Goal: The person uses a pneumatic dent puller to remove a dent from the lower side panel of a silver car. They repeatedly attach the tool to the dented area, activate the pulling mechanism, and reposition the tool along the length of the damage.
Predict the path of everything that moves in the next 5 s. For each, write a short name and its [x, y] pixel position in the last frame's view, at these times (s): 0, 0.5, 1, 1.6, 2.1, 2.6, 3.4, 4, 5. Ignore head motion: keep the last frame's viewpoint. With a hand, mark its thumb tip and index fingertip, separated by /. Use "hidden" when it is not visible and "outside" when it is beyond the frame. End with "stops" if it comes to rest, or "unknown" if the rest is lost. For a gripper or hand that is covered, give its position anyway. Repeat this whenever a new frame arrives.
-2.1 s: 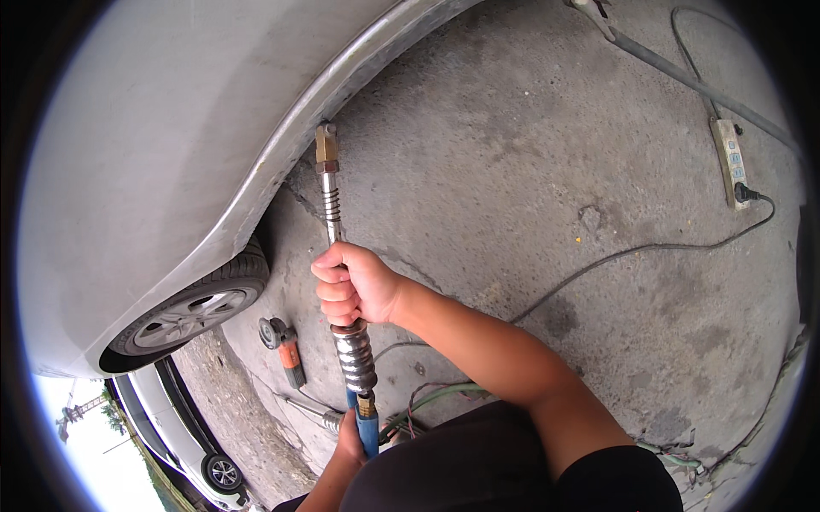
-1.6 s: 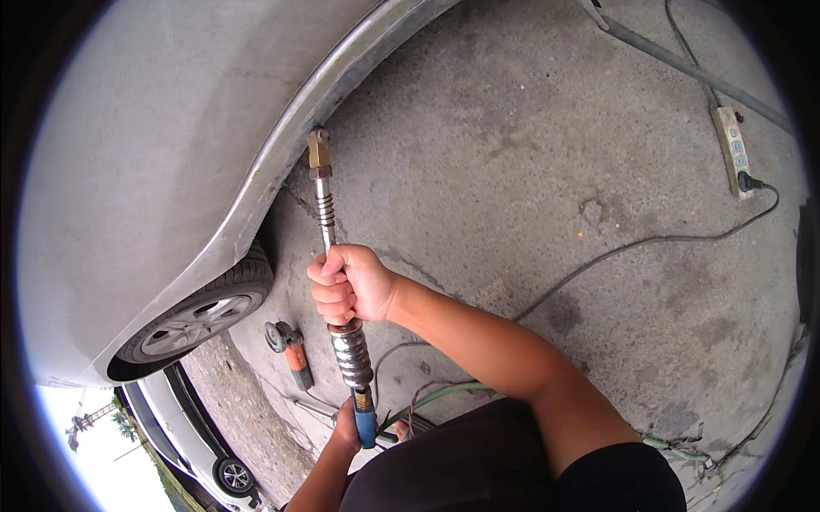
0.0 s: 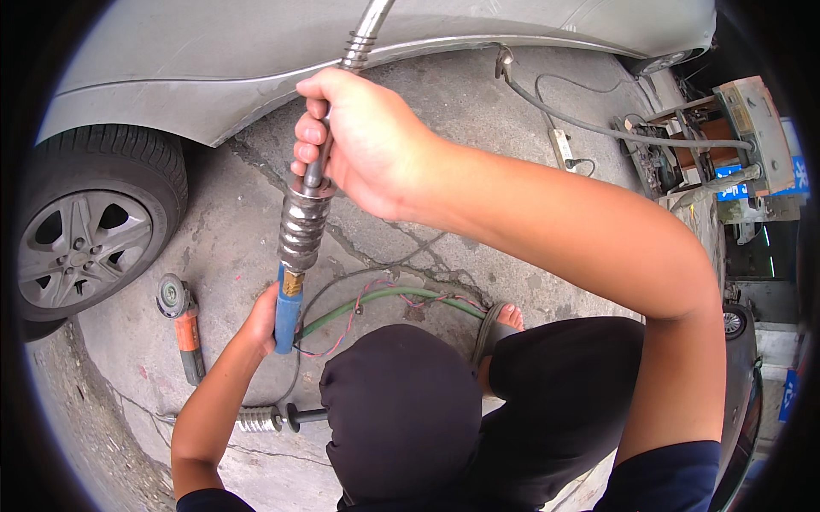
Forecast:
slide-hammer dent puller with blue grip: [306, 209] [334, 194] [342, 201] [345, 198] [437, 199] [438, 239] [424, 229] [400, 235] [356, 258]
left hand: [281, 276]/[294, 293] [282, 273]/[296, 291] [289, 277]/[301, 296] [291, 278]/[308, 290] [383, 272]/[394, 278] [397, 302]/[410, 312] [373, 294]/[389, 306] [331, 285]/[324, 295] [314, 324]/[289, 348]
right hand: [305, 84]/[322, 112] [364, 83]/[376, 102] [375, 98]/[377, 114] [367, 101]/[373, 113] [448, 111]/[462, 123] [431, 162]/[446, 174] [434, 139]/[458, 152] [429, 163]/[451, 182] [381, 187]/[389, 193]

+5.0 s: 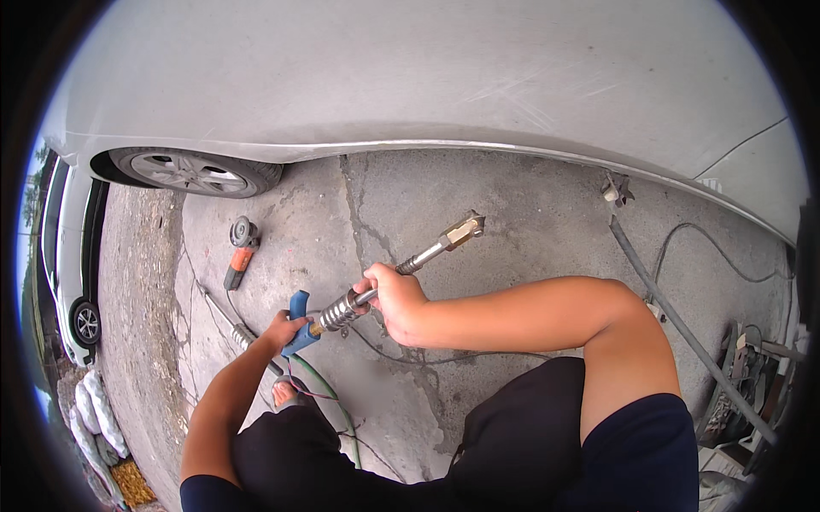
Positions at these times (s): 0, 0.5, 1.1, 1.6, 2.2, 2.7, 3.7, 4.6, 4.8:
slide-hammer dent puller with blue grip: [351, 305] [367, 295] [347, 295] [361, 287] [371, 286] [374, 286] [355, 284] stops
left hand: [307, 320]/[291, 319] [313, 307]/[310, 318] [313, 341]/[320, 350] [322, 340]/[317, 349] [332, 338]/[326, 346] [333, 339]/[329, 347] [320, 336]/[320, 348] [319, 334]/[323, 345] [317, 331]/[326, 344]
right hand: [362, 277]/[365, 286] [388, 250]/[390, 265] [376, 230]/[369, 250] [385, 216]/[379, 241] [399, 209]/[383, 244] [401, 209]/[386, 243] [372, 218]/[365, 237] [367, 215]/[366, 230] [354, 229]/[359, 238]

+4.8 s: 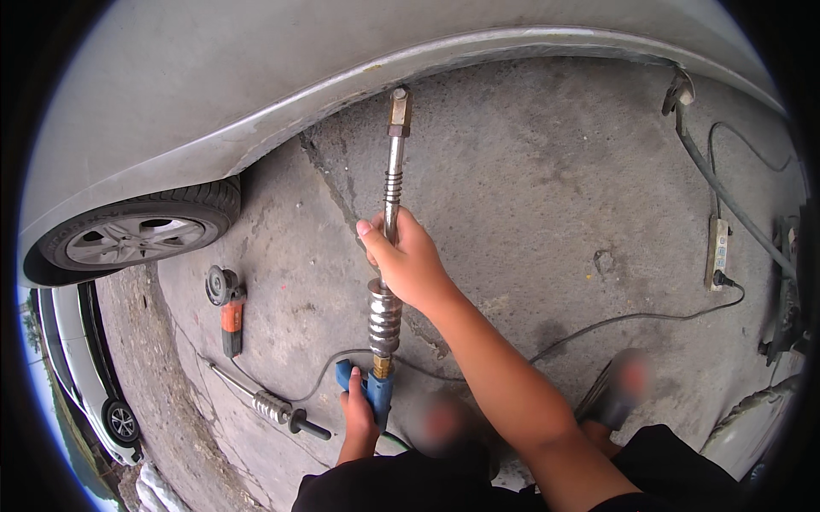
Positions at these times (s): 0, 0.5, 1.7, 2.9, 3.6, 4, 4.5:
slide-hammer dent puller with blue grip: [384, 300] [394, 324] [396, 310] [387, 303] [382, 299] [389, 318] [393, 301]
right hand: [359, 233]/[369, 244] [356, 270]/[371, 279] [388, 229]/[386, 255] [369, 225]/[377, 248] [350, 244]/[363, 255] [356, 268]/[371, 276] [368, 206]/[391, 242]

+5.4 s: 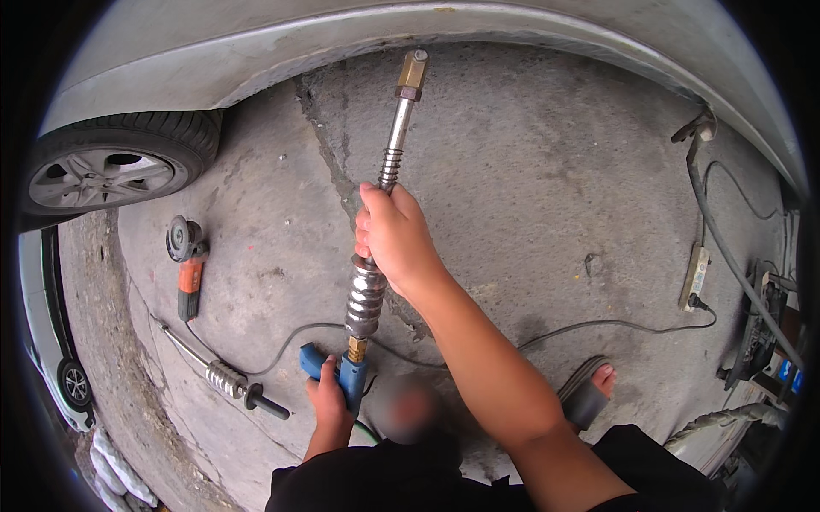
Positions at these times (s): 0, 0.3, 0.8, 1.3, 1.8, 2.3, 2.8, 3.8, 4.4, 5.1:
left hand: [329, 358]/[327, 365] [330, 358]/[329, 365] [331, 357]/[330, 365] [332, 357]/[331, 364] [329, 356]/[334, 364] [321, 357]/[333, 364] [328, 356]/[334, 363] [341, 362]/[343, 372] stops
right hand: [362, 188]/[373, 208] [360, 189]/[372, 206] [358, 191]/[368, 205] [358, 193]/[371, 206] [356, 194]/[368, 206] [335, 223]/[346, 231] [343, 230]/[361, 238] [363, 184]/[377, 215] [371, 194]/[380, 222] [358, 195]/[366, 223]

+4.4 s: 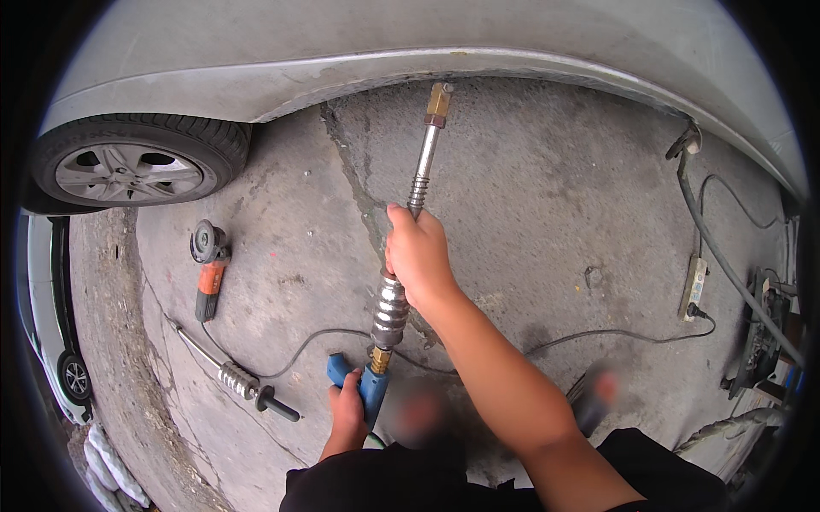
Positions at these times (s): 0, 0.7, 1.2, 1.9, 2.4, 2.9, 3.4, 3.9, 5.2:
slide-hammer dent puller with blue grip: [393, 291] [387, 287] [390, 260] [393, 288] [393, 287] [397, 288] [393, 287] [372, 296] [358, 295]
left hand: [353, 369]/[352, 379] [349, 370]/[352, 377] [346, 366]/[353, 374] [351, 368]/[351, 376] [354, 371]/[352, 380] [356, 372]/[355, 381] [354, 374]/[362, 380] [350, 381]/[354, 388] [336, 380]/[354, 390]
right hand: [393, 207]/[400, 233] [381, 207]/[387, 233] [373, 203]/[384, 214] [388, 190]/[414, 225] [382, 205]/[411, 229] [393, 210]/[410, 229] [381, 212]/[400, 225] [348, 234]/[362, 241] [334, 234]/[349, 234]

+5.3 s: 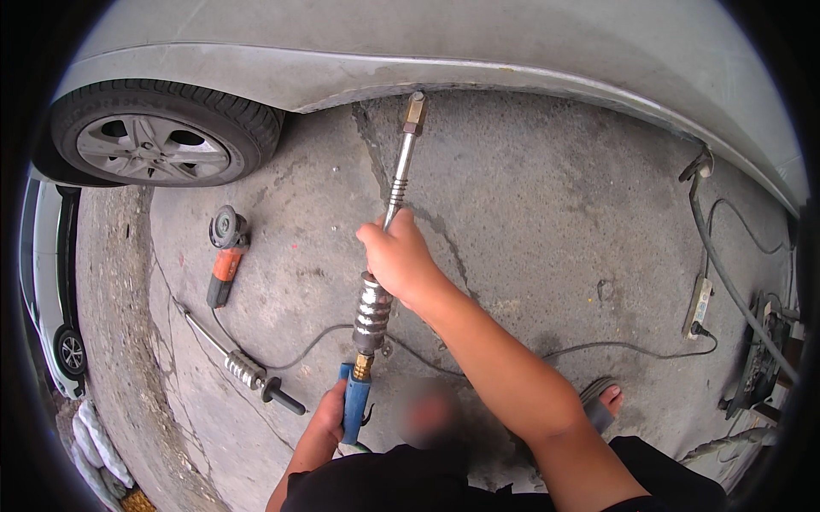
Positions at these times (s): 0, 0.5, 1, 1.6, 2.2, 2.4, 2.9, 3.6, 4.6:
slide-hammer dent puller with blue grip: [374, 293] [378, 289] [380, 303] [400, 296] [382, 293] [384, 293] [393, 265] [397, 289] [383, 293]
right hand: [362, 230]/[378, 230] [361, 248]/[373, 251] [361, 265]/[368, 270] [394, 199]/[413, 228] [369, 206]/[380, 226] [368, 207]/[380, 223] [364, 188]/[373, 198] [386, 189]/[407, 222] [372, 202]/[381, 223]

